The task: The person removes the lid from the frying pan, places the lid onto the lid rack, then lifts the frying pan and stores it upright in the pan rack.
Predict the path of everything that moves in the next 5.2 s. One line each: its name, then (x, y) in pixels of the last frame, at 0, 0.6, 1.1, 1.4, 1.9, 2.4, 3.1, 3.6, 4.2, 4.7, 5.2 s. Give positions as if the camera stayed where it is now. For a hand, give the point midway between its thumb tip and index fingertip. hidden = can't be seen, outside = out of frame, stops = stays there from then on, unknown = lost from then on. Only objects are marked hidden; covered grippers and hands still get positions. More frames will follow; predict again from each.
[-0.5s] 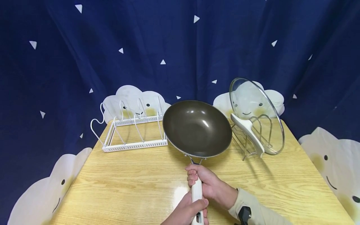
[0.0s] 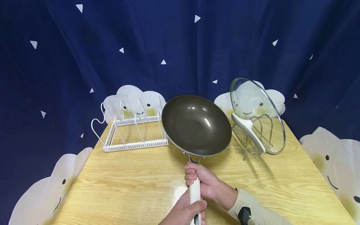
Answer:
white frying pan with dark interior: (196, 128) (194, 119) (192, 109) (190, 101) (184, 90) (174, 77) (162, 70) (154, 70) (140, 68) (137, 71) (139, 78)
left hand: (207, 201) (205, 196) (204, 189) (201, 185) (196, 179) (186, 173) (172, 167) (164, 166) (154, 161) (154, 160) (157, 163)
right hand: (189, 167) (185, 160) (184, 152) (182, 148) (176, 140) (167, 136) (157, 135) (153, 137) (143, 132) (142, 132) (144, 135)

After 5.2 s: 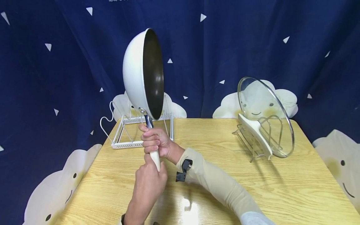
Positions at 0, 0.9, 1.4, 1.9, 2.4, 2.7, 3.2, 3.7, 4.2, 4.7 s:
white frying pan with dark interior: (143, 78) (146, 91) (149, 94) (150, 97) (152, 101) (152, 102) (154, 107) (155, 109) stops
left hand: (160, 161) (162, 165) (166, 165) (169, 167) (172, 169) (173, 170) stops
right hand: (148, 134) (151, 139) (155, 140) (158, 143) (160, 145) (161, 145) (163, 148) stops

